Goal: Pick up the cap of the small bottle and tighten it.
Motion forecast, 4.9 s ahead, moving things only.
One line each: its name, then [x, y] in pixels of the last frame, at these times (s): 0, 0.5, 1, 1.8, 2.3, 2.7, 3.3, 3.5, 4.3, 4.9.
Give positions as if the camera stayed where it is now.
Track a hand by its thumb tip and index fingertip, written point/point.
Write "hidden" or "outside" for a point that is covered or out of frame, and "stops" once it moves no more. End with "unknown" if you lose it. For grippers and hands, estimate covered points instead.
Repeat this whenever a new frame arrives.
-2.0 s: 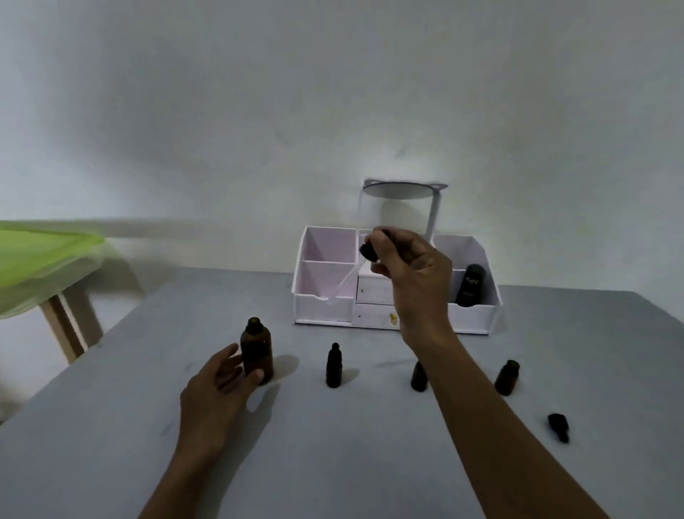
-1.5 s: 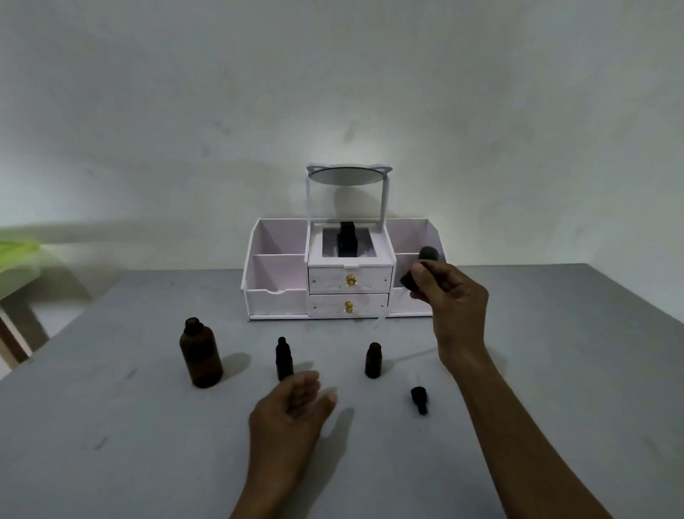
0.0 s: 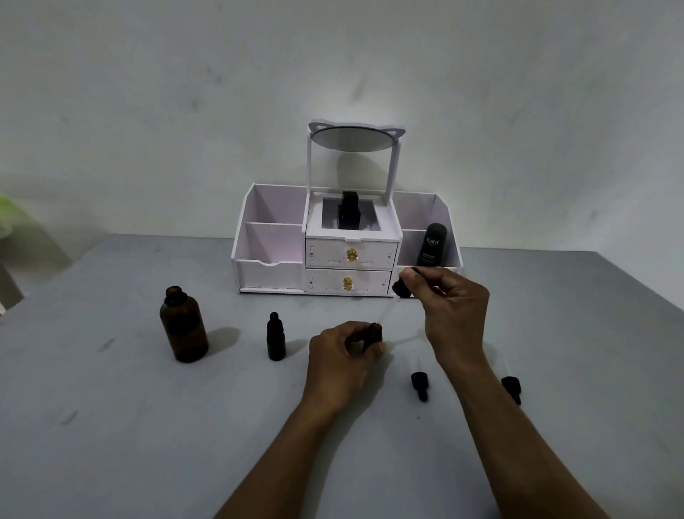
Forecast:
large glass dropper with black bulb: [403, 288] [402, 280] [288, 232] [186, 228] [169, 238] [165, 293] [162, 284] [152, 229] [396, 227] [417, 266]
left hand: [383, 342]/[371, 319] [384, 343]/[371, 319] [265, 375]/[249, 357] [196, 334]/[171, 305] [194, 330]/[171, 305] [191, 331]/[171, 305] [192, 332]/[171, 308] [190, 335]/[169, 310] [325, 386]/[306, 363] [392, 344]/[361, 310]
right hand: [406, 270]/[410, 263] [404, 265]/[407, 257] [299, 212]/[299, 199] [190, 214]/[188, 204] [166, 222]/[166, 218] [157, 276]/[159, 274] [157, 264]/[155, 267] [143, 209]/[147, 210] [401, 204]/[399, 203] [421, 248]/[424, 241]

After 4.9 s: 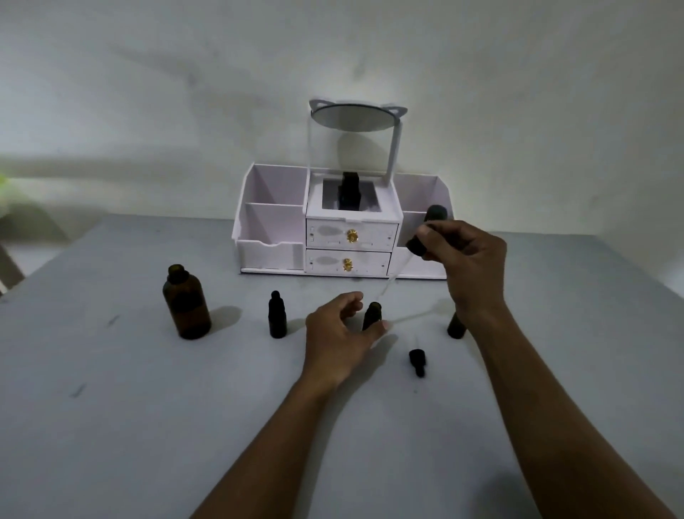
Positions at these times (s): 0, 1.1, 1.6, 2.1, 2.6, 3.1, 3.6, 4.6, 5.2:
large glass dropper with black bulb: [417, 245] [407, 260] [407, 215] [250, 181] [186, 190] [162, 245] [170, 272] [166, 138] [364, 157]
left hand: [391, 322]/[361, 290] [384, 321]/[371, 302] [382, 326]/[359, 299] [178, 336]/[148, 311] [193, 312]/[163, 282] [193, 310]/[173, 283] [193, 312]/[174, 286] [184, 327]/[154, 300] [329, 350]/[313, 330]
right hand: [421, 227]/[424, 221] [412, 243]/[412, 241] [414, 197]/[411, 192] [259, 164]/[255, 155] [190, 174]/[185, 166] [153, 230]/[157, 228] [166, 254]/[164, 256] [159, 111]/[159, 113] [365, 131]/[364, 129]

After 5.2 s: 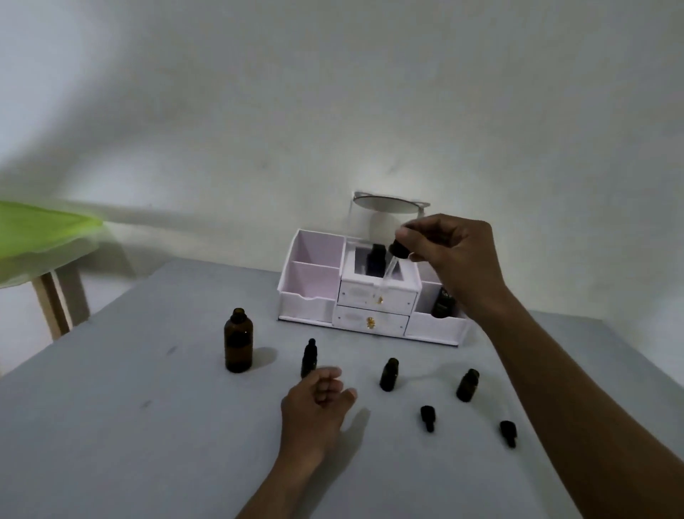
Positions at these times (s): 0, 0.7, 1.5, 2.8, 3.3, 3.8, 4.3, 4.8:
large glass dropper with black bulb: [400, 249] [424, 312] [419, 314] [416, 299] [296, 257] [260, 264] [237, 314] [238, 311]
left hand: [354, 396]/[342, 377] [405, 377]/[387, 354] [404, 375]/[393, 360] [404, 379]/[388, 355] [270, 382]/[252, 360] [254, 352]/[232, 327] [247, 348]/[233, 327] [237, 356]/[212, 335]
right hand: [402, 233]/[401, 231] [425, 299]/[426, 293] [421, 301]/[422, 296] [417, 283]/[417, 280] [300, 245]/[299, 240] [260, 251]/[263, 249] [231, 301]/[234, 295] [280, 317]/[284, 301]

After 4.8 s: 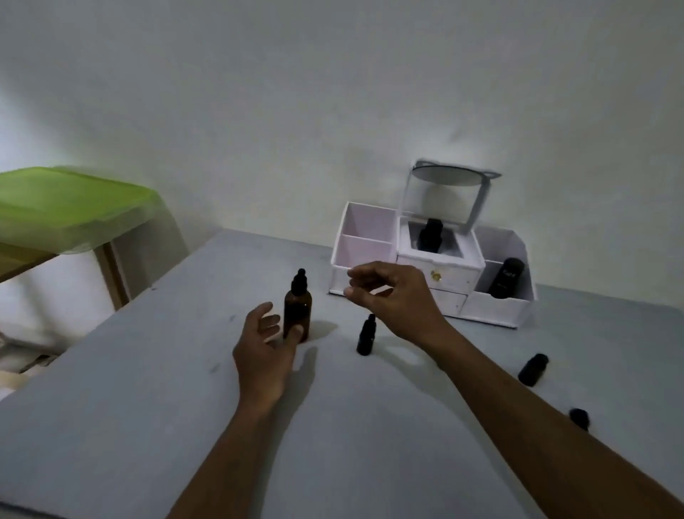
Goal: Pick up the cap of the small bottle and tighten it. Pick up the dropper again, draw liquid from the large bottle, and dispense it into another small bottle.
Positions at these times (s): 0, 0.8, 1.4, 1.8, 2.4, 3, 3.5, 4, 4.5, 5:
small black dropper cap: hidden [491, 400] [487, 315] [466, 328] [457, 340] stops
left hand: [300, 327]/[275, 306] [425, 378]/[417, 358] [472, 357]/[450, 324] [461, 357]/[453, 337] [462, 356]/[456, 338] [460, 355]/[456, 340] [462, 358]/[457, 345] [461, 357]/[455, 340] [461, 357]/[456, 341] [362, 358]/[354, 346]
right hand: [348, 291]/[350, 274] [502, 403]/[481, 390] [485, 318]/[491, 306] [466, 332]/[468, 318] [452, 346]/[463, 320] [450, 343]/[466, 307] [449, 339]/[466, 307] [452, 345]/[465, 308] [445, 343]/[461, 312] [406, 306]/[411, 285]

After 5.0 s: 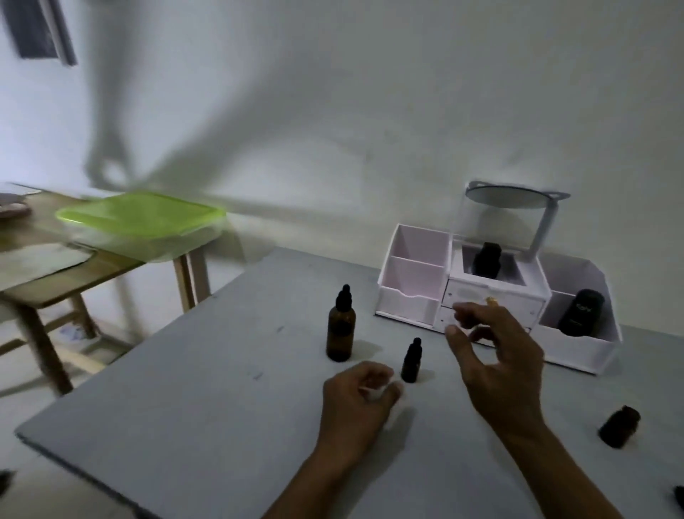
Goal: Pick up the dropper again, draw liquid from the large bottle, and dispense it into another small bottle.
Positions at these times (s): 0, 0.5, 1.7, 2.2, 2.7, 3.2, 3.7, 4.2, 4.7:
large glass dropper with black bulb: [344, 299] [342, 301] [347, 293] [345, 301] [348, 279] [444, 202] outside outside outside
left hand: [402, 382]/[394, 369] [353, 333]/[328, 299] [350, 335]/[336, 311] [352, 335]/[338, 310] [352, 335]/[338, 309] [350, 341]/[333, 307] [373, 404]/[364, 385] [624, 480]/[594, 425] [653, 440]/[602, 385]
right hand: [451, 328]/[458, 307] [340, 292]/[343, 280] [371, 245]/[371, 244] [343, 290]/[351, 277] [351, 268]/[347, 270] [455, 186]/[449, 185] outside outside outside

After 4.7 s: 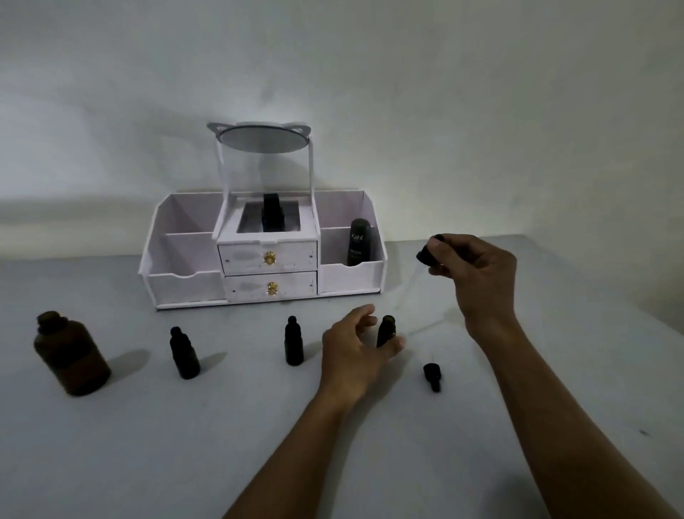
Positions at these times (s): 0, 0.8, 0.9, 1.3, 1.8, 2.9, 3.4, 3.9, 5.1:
large glass dropper with black bulb: [429, 255] [416, 272] [416, 272] [413, 214] [134, 227] [54, 240] [71, 304] [76, 312] [364, 192]
left hand: [405, 336]/[373, 302] [398, 335]/[388, 315] [399, 335]/[388, 317] [397, 344]/[371, 315] [129, 413]/[102, 395] [75, 361]/[53, 335] [76, 358]/[56, 333] [82, 357]/[58, 333] [311, 404]/[297, 384]
right hand: [433, 241]/[431, 238] [419, 256]/[416, 255] [420, 256]/[417, 255] [418, 198]/[416, 194] [109, 212]/[96, 204] [14, 226]/[4, 222] [31, 295]/[33, 293] [42, 296]/[34, 296] [366, 171]/[361, 173]

